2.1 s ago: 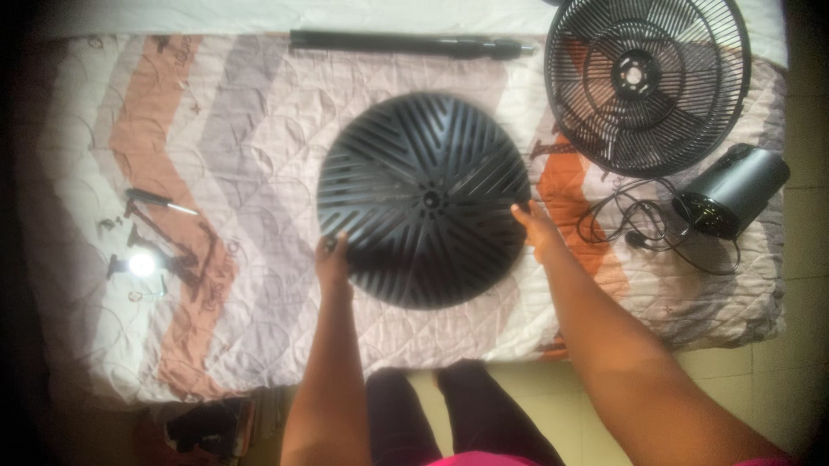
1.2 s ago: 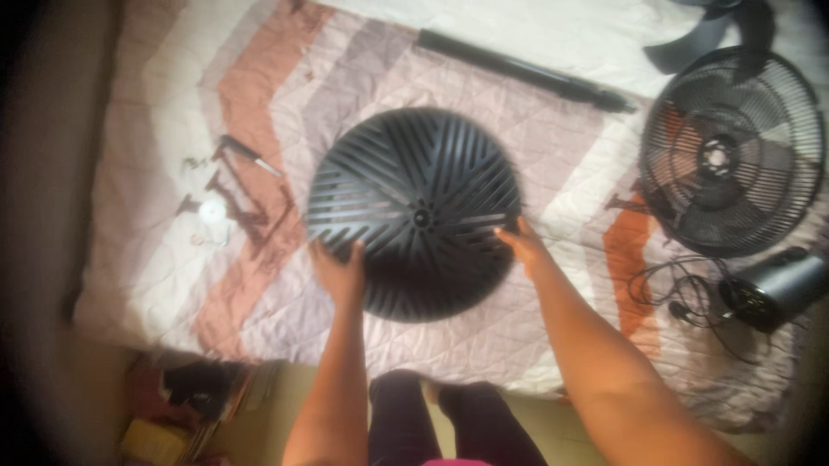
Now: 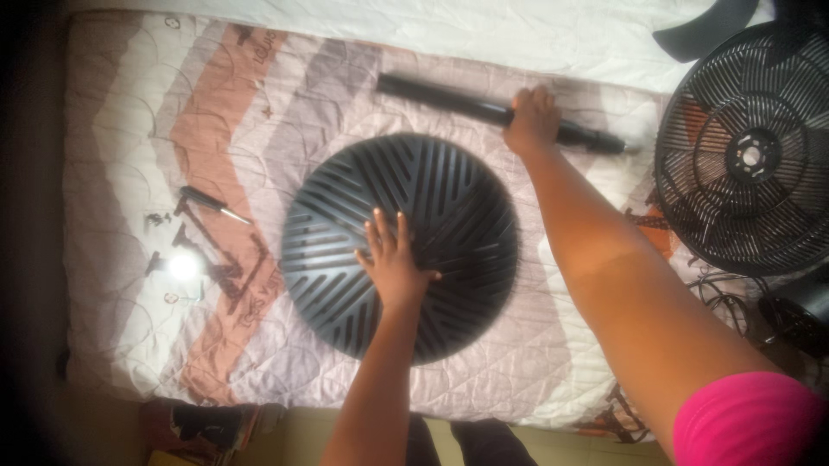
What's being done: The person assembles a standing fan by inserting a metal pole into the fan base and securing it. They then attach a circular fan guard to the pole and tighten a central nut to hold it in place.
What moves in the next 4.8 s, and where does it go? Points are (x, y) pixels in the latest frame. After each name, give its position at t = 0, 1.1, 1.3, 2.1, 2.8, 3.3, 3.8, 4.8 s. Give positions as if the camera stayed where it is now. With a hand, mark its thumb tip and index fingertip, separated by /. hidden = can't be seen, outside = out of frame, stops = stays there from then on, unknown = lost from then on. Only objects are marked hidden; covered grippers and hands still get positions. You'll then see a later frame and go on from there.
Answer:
black and chrome telescopic fan pole: (505, 115) outside hidden hidden hidden hidden hidden hidden
left hand: (438, 278)/(399, 213) (444, 307)/(447, 293) (436, 321)/(423, 310) (451, 404)/(426, 389) (426, 407)/(426, 382) (414, 396)/(414, 358) (397, 390)/(399, 348) (397, 402)/(405, 377)
right hand: (510, 126)/(515, 110) (495, 352)/(496, 331) (505, 439)/(498, 403) outside outside outside/(757, 465) outside outside/(825, 430)

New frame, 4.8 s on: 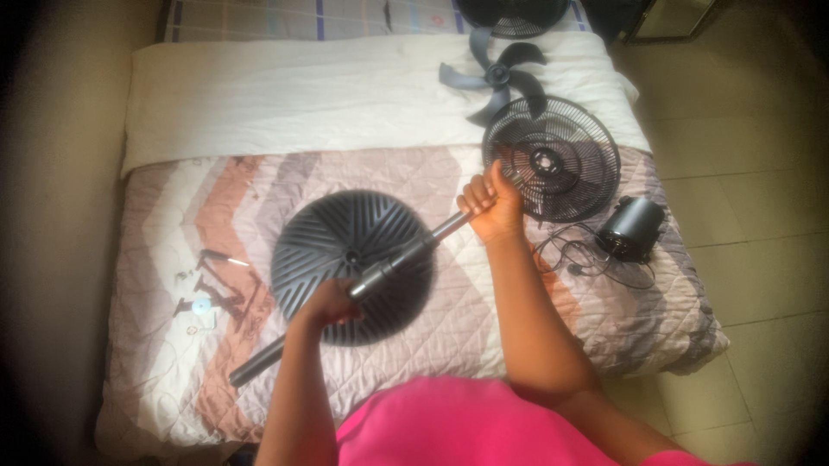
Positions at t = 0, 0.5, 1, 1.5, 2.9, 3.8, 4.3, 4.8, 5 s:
black and chrome telescopic fan pole: (373, 276) (377, 283) (387, 276) (386, 278) (405, 267) (410, 230) (430, 221) (423, 226) (427, 227)
left hand: (358, 313)/(361, 300) (357, 325)/(356, 307) (359, 326)/(360, 303) (346, 332)/(348, 311) (349, 329)/(346, 316) (365, 317)/(361, 307) (388, 285)/(371, 275) stops
right hand: (499, 160)/(496, 193) (455, 193)/(455, 211) (468, 181)/(472, 211) (483, 175)/(485, 205) (428, 216)/(437, 242) (408, 251)/(396, 234) (398, 246)/(400, 218) (407, 247)/(401, 231) (402, 240)/(414, 226)

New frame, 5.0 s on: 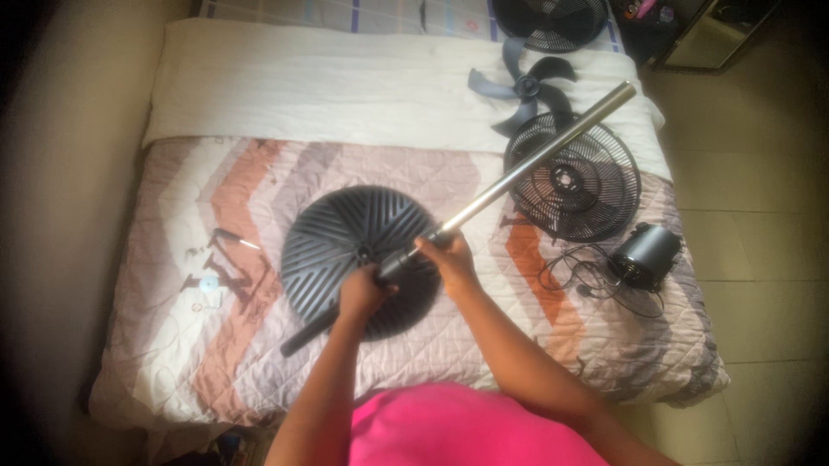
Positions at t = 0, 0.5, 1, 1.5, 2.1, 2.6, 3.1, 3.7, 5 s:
black and chrome telescopic fan pole: (443, 230) (440, 228) (445, 239) (438, 233) (453, 229) (465, 227) (465, 216) (462, 212) (467, 224)
left hand: (395, 289)/(379, 275) (391, 292)/(376, 271) (361, 297)/(363, 277) (363, 306)/(360, 291) (376, 291)/(378, 276) (384, 303)/(385, 297) (399, 298)/(402, 290) (398, 284)/(397, 270) (425, 268)/(419, 242)
right hand: (419, 241)/(431, 229) (434, 231)/(443, 220) (499, 177)/(501, 212) (459, 228)/(451, 205) (442, 240)/(432, 222) (439, 243)/(434, 231) (443, 213)/(446, 215) (449, 208)/(456, 212) (452, 204)/(456, 211)

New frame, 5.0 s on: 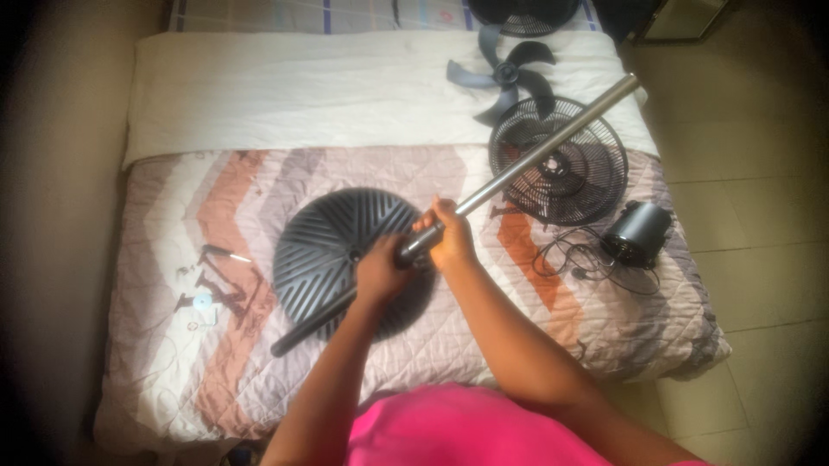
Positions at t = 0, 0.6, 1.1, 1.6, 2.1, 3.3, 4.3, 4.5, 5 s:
black and chrome telescopic fan pole: (452, 216) (443, 229) (438, 232) (445, 229) (433, 235) (497, 174) (470, 193) (490, 168) (476, 153)
left hand: (415, 265)/(406, 239) (425, 263)/(412, 249) (431, 265)/(408, 252) (430, 264)/(419, 244) (418, 265)/(402, 255) (355, 251)/(320, 230) (413, 253)/(390, 220) (349, 236)/(314, 224) (307, 266)/(291, 265)
right hand: (435, 198)/(440, 204) (436, 197)/(439, 206) (451, 194)/(442, 198) (449, 190)/(438, 203) (495, 152)/(482, 179) (472, 179)/(475, 178) (435, 200)/(442, 196) (449, 184)/(455, 179) (447, 164)/(455, 156)

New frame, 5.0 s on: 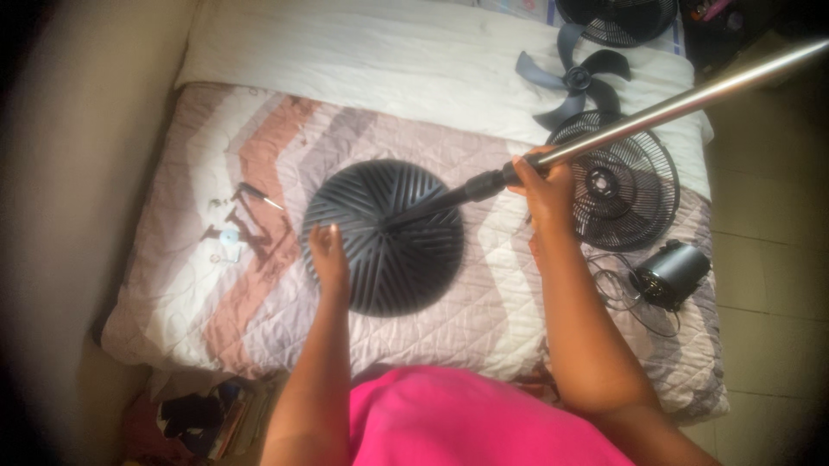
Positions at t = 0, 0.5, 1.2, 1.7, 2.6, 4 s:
black and chrome telescopic fan pole: (551, 158) (501, 136) (446, 140) (421, 138) (428, 137) (407, 138)
left hand: (335, 231)/(318, 226) (343, 230)/(327, 224) (409, 217)/(393, 188) (411, 207)/(396, 194) (409, 208)/(404, 191) (405, 199)/(389, 179)
right hand: (517, 162)/(526, 155) (455, 160)/(469, 151) (417, 170)/(429, 159) (402, 175)/(407, 155) (405, 194)/(387, 157) (385, 201)/(402, 171)

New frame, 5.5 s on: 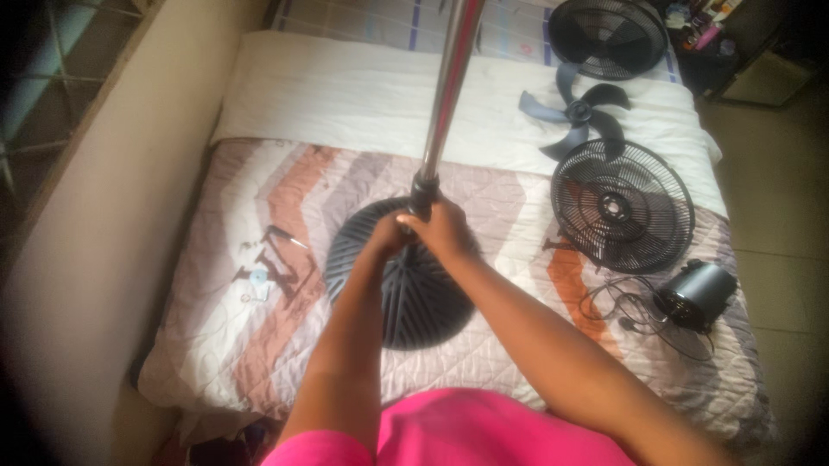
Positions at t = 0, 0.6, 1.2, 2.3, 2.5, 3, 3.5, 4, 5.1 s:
left hand: (421, 236)/(418, 220) (418, 226)/(413, 211) (421, 226)/(412, 213) (417, 225)/(408, 211) (422, 227)/(407, 219) (419, 225)/(407, 215) (427, 225)/(410, 213) (422, 224)/(417, 209) (422, 220)/(408, 209)

